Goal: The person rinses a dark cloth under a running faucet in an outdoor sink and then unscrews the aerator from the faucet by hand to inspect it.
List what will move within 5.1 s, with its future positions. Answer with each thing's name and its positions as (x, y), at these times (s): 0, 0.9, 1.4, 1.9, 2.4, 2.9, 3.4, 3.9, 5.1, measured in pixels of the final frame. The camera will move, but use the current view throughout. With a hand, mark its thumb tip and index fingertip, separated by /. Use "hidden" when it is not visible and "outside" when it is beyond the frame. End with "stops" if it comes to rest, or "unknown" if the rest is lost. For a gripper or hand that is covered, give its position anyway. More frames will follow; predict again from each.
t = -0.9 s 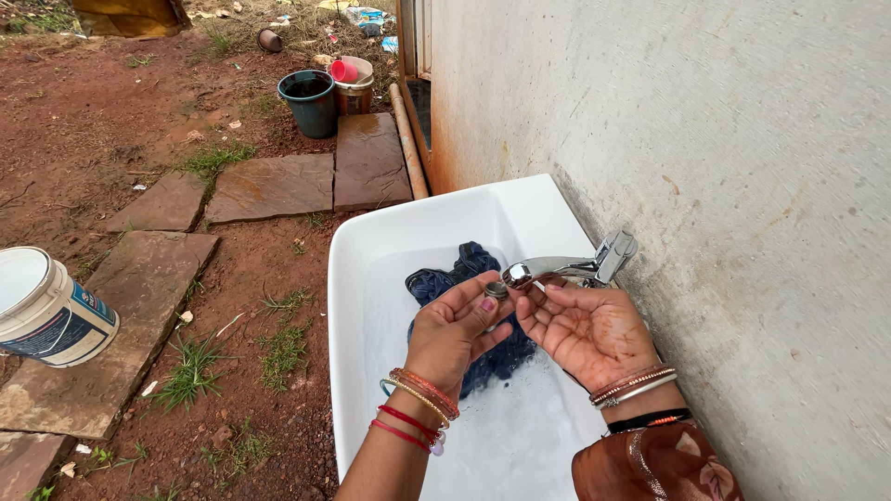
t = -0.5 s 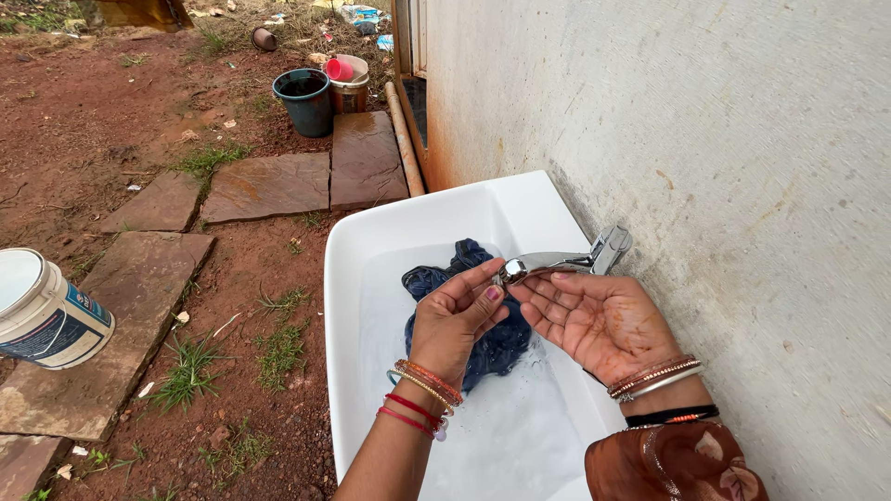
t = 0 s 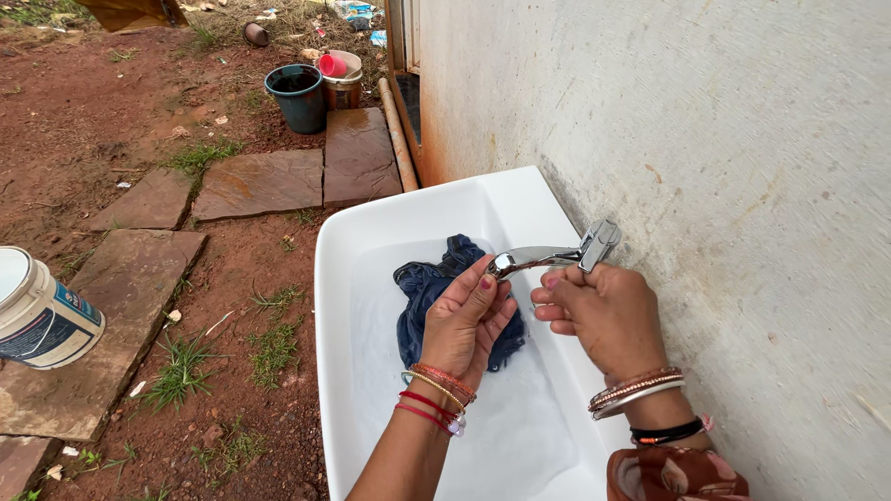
left hand: (488, 278)/(495, 261) (480, 264)/(504, 274) (475, 259)/(499, 259) (484, 266)/(498, 260) (477, 285)/(482, 260) (475, 263)/(501, 271) (474, 260)/(503, 261) (505, 287)/(508, 275) (511, 286)/(500, 263)
right hand: (556, 280)/(548, 286) (509, 270)/(502, 248) stops

